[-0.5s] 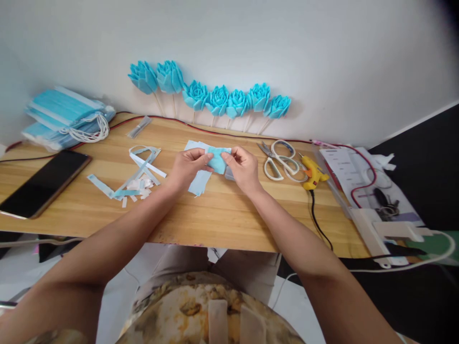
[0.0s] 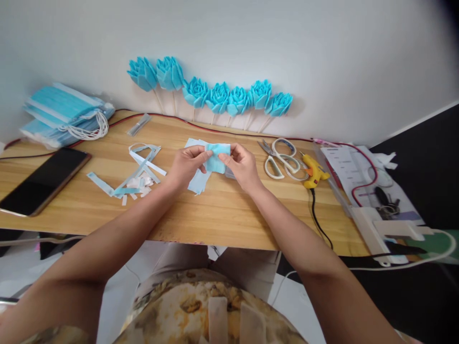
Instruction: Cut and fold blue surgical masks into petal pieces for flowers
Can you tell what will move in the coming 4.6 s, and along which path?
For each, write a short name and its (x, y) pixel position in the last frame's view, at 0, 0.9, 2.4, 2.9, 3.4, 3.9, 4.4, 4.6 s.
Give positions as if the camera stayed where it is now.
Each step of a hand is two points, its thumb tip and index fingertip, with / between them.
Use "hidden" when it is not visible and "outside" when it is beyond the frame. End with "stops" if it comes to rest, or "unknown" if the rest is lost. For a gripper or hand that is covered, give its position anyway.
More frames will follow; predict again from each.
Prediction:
folded blue mask piece: (217, 157) (215, 151) (217, 160) (211, 153) (212, 155) (216, 160) (208, 151) (208, 152)
left hand: (220, 151)/(213, 158) (214, 146)/(212, 154) (220, 156)/(211, 165) (213, 145)/(212, 151) (220, 156)/(213, 155) (226, 166)/(221, 163) (218, 153)/(212, 155) (217, 152)/(213, 153)
right hand: (217, 155)/(220, 154) (214, 156)/(223, 161) (214, 158)/(223, 164) (218, 154)/(223, 161) (217, 154)/(222, 161) (213, 158)/(216, 161) (214, 155)/(219, 161) (215, 154)/(221, 161)

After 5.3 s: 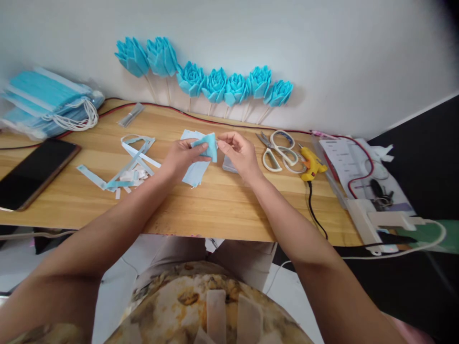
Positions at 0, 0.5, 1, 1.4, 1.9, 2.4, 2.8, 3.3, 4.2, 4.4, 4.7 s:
folded blue mask piece: (207, 145) (215, 157) (206, 145) (203, 143) (195, 138) (188, 133) (181, 115) (186, 127) (192, 131) (193, 132) (196, 134)
white-handled scissors: (275, 153) (275, 153) (275, 153) (275, 153) (275, 154) (267, 149) (248, 138) (229, 161) stops
left hand: (214, 144)/(211, 147) (227, 161)/(219, 162) (216, 147)/(211, 147) (210, 141)/(206, 143) (201, 138)/(199, 138) (191, 132)/(192, 130) (187, 116)/(187, 113) (190, 128)/(193, 126) (195, 131)/(197, 130) (197, 132)/(201, 131) (201, 133)/(204, 133)
right hand: (217, 142)/(217, 141) (209, 148)/(211, 153) (211, 145)/(218, 153) (225, 136)/(224, 142) (271, 157)/(277, 150) unknown

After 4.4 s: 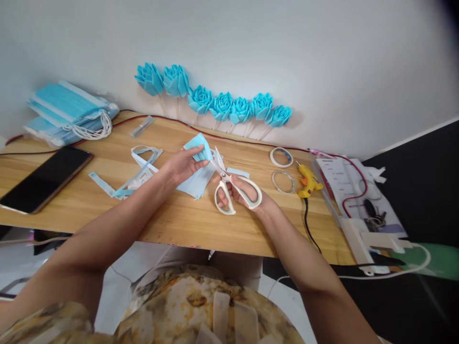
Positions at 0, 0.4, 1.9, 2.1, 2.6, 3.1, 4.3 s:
folded blue mask piece: (199, 147) (202, 150) (202, 147) (201, 146) (200, 145) (199, 146) (191, 142)
left hand: (202, 147)/(207, 147) (206, 149)/(209, 149) (209, 145)/(206, 149) (210, 144)/(205, 149) (209, 143)/(205, 149) (209, 143)/(205, 147) (201, 137)/(197, 143)

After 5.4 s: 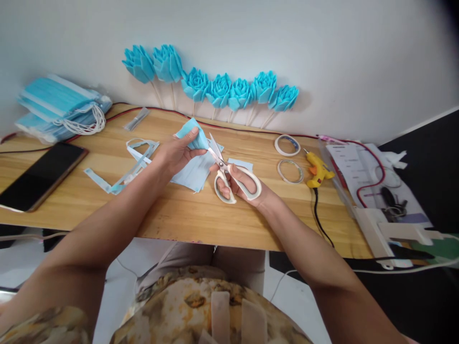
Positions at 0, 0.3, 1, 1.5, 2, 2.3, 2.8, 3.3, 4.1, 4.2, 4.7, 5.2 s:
folded blue mask piece: (193, 134) (198, 139) (203, 141) (204, 141) (204, 141) (204, 141) (200, 141) (200, 140) (205, 145) stops
left hand: (200, 128)/(199, 135) (208, 132)/(207, 138) (214, 141)/(211, 141) (216, 143)/(211, 147) (216, 141)/(210, 146) (216, 140)/(210, 146) (206, 129)/(205, 138) (207, 129)/(207, 138) (215, 142)/(214, 150) (216, 144)/(214, 150) (216, 139)/(212, 150) (213, 138)/(211, 147)

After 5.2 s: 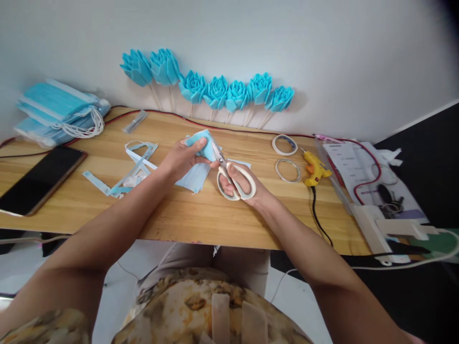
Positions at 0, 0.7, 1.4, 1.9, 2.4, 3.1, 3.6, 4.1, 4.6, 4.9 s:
folded blue mask piece: (203, 144) (201, 145) (207, 150) (208, 149) (207, 148) (208, 149) (204, 147) (214, 155) (221, 155) (228, 158)
white-handled scissors: (227, 171) (227, 170) (230, 170) (231, 168) (231, 169) (232, 169) (249, 160) (270, 168) (285, 173) (285, 173)
left hand: (210, 139)/(208, 148) (208, 134)/(207, 146) (220, 149)/(213, 159) (220, 151)/(215, 158) (217, 149)/(215, 156) (221, 150)/(216, 160) (212, 141)/(210, 146) (221, 155)/(219, 152) (227, 160)/(225, 150) (229, 162)/(216, 167)
right hand: (227, 163)/(212, 170) (230, 162)/(213, 169) (231, 160)/(213, 168) (234, 158)/(215, 165) (233, 159)/(214, 166) (237, 159)/(216, 167) (244, 153)/(222, 153) unknown

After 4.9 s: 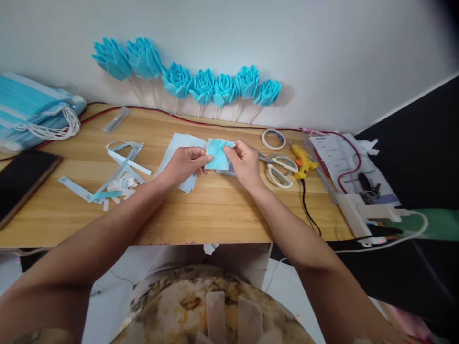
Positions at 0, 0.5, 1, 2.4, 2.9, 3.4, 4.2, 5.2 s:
folded blue mask piece: (218, 155) (210, 150) (211, 156) (217, 162) (220, 161) (217, 158) (213, 158) (219, 155)
left hand: (220, 160)/(207, 165) (216, 152)/(203, 161) (209, 145)/(201, 158) (216, 158)/(210, 158) (223, 164)/(213, 165) (216, 151)/(209, 160) (213, 147)/(210, 155) (215, 154)/(207, 159)
right hand: (224, 147)/(227, 153) (204, 166)/(206, 142) (223, 149)/(219, 156) (214, 157)/(218, 134) (223, 147)/(221, 153) (221, 149)/(222, 150) (215, 156)/(218, 158) (226, 144)/(228, 151)

